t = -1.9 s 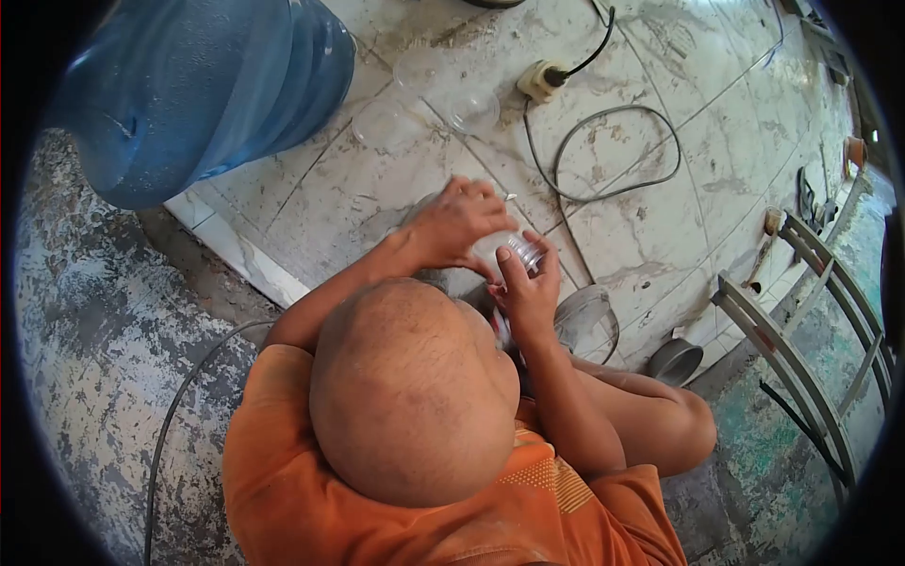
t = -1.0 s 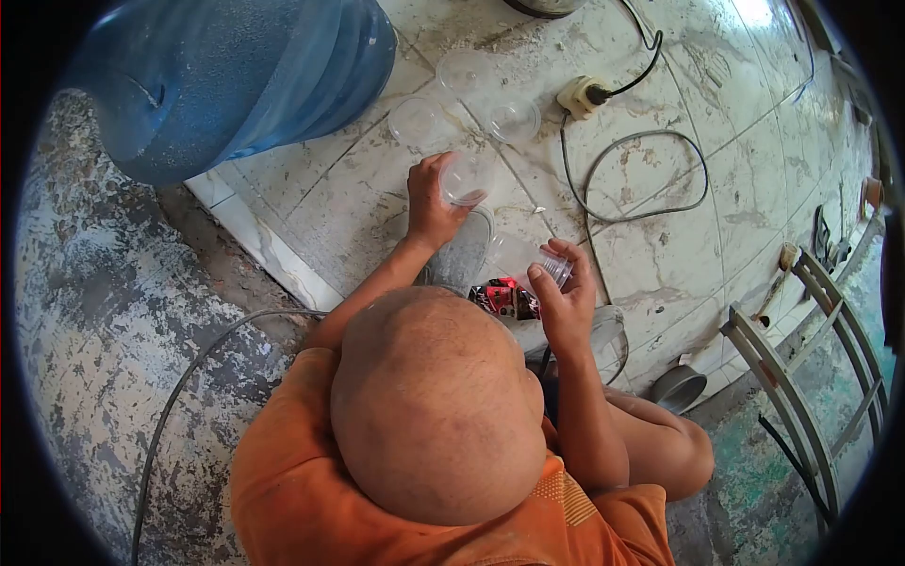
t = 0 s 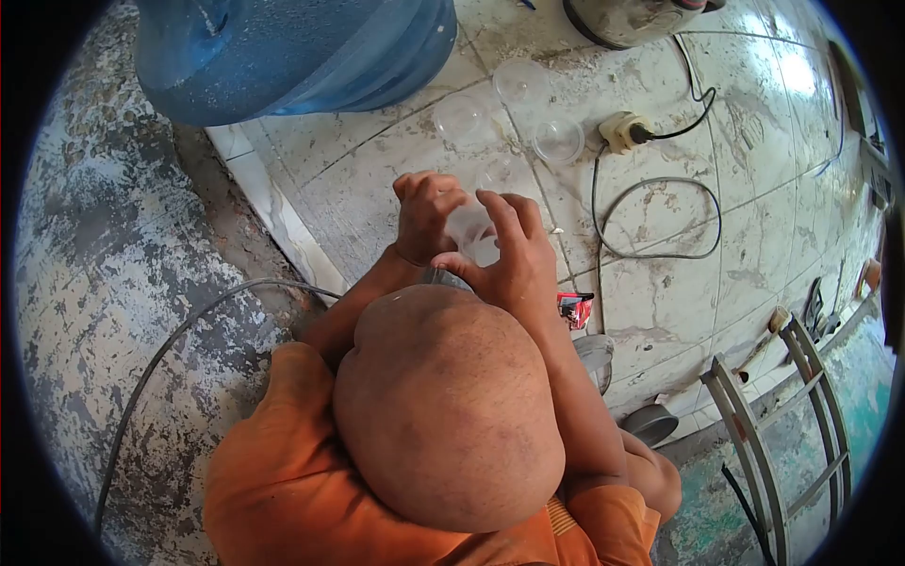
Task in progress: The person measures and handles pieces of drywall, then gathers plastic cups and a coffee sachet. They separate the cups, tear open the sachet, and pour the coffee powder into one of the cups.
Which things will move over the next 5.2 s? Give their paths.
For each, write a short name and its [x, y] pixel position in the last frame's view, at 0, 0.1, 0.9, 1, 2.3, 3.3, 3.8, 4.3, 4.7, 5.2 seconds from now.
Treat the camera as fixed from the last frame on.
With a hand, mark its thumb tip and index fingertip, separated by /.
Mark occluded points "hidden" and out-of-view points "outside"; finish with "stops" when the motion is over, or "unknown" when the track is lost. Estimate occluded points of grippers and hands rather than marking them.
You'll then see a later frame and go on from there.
clear plastic cup: [472, 231] [454, 213] [405, 155] [404, 154] [446, 270] hidden hidden hidden hidden hidden
strip of red coffee sachets: [573, 310] [573, 310] [573, 310] [573, 310] [542, 350] outside outside outside outside outside
left hand: [487, 227]/[468, 195] [469, 215]/[437, 178] [412, 171]/[386, 135] [403, 175]/[383, 137] [330, 217]/[325, 125] unknown
right hand: [441, 260]/[489, 192] [436, 252]/[482, 182] [420, 213]/[415, 176] [421, 215]/[415, 177] [560, 367]/[563, 360] outside outside outside unknown

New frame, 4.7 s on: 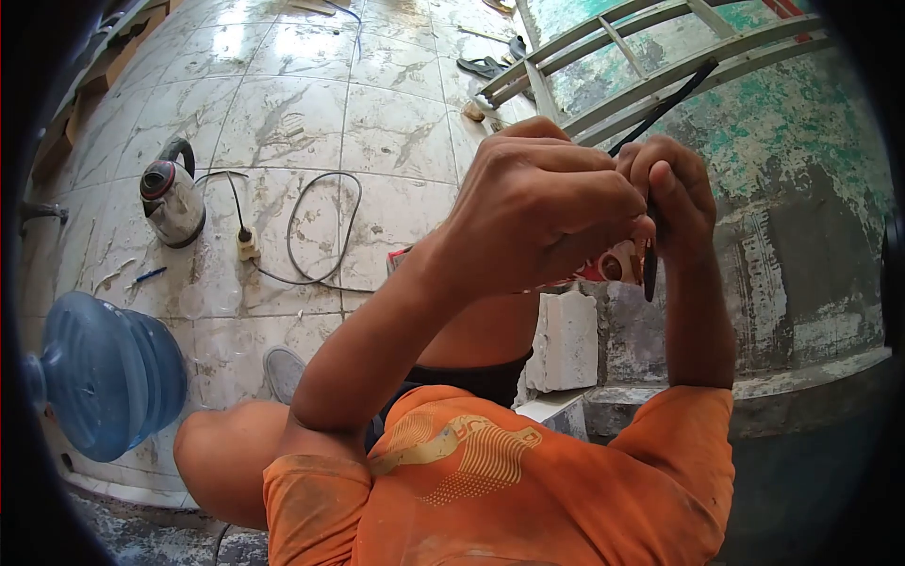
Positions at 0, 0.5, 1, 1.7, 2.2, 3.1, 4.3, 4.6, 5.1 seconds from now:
strip of red coffee sachets: [649, 266] [587, 307] [497, 336] [489, 345] [462, 366] [452, 360] stops
single red coffee sachet: [601, 266] [569, 275] [470, 280] [435, 185] [463, 204] [461, 147] [453, 88] [432, 89] [429, 131]
left hand: [632, 230]/[622, 215] [568, 283]/[560, 268] [492, 276]/[478, 277] [441, 173]/[437, 178] [462, 185]/[458, 189] [451, 119]/[446, 97] [417, 96]/[406, 83] [388, 72]/[383, 68] [399, 113]/[410, 109]
right hand: [661, 172]/[636, 198] [598, 285]/[600, 276] [543, 315]/[550, 313] [553, 359]/[556, 356] [518, 389]/[527, 361] [500, 160]/[502, 140] [499, 88]/[496, 72] [485, 98]/[472, 95] [469, 108]/[484, 81]

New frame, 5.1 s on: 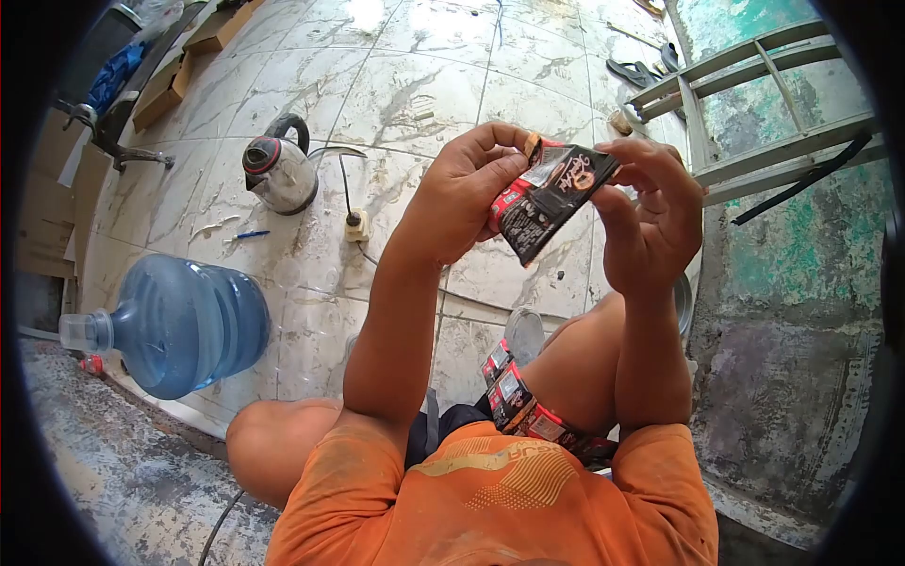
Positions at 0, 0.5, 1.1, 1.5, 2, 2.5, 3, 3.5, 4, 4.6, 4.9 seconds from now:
single red coffee sachet: [549, 195] [547, 217] [589, 205] [621, 206] [602, 204] [348, 213] [319, 295] [325, 284] [320, 277] stops
left hand: [517, 154]/[533, 147] [551, 196]/[547, 182] [590, 177]/[589, 174] [586, 176]/[582, 172] [587, 151]/[583, 147] [310, 190]/[312, 181] [301, 285]/[304, 286] [310, 279]/[313, 281] [306, 290]/[306, 281] [301, 292]/[300, 285] [303, 293]/[302, 289]
right hand: [604, 184]/[631, 146] [576, 182]/[579, 188] [609, 148]/[595, 159] [728, 194]/[717, 190] [674, 307]/[681, 307] [489, 233]/[467, 201] [341, 290]/[327, 280] [339, 273]/[334, 270] [340, 261]/[336, 259] stops

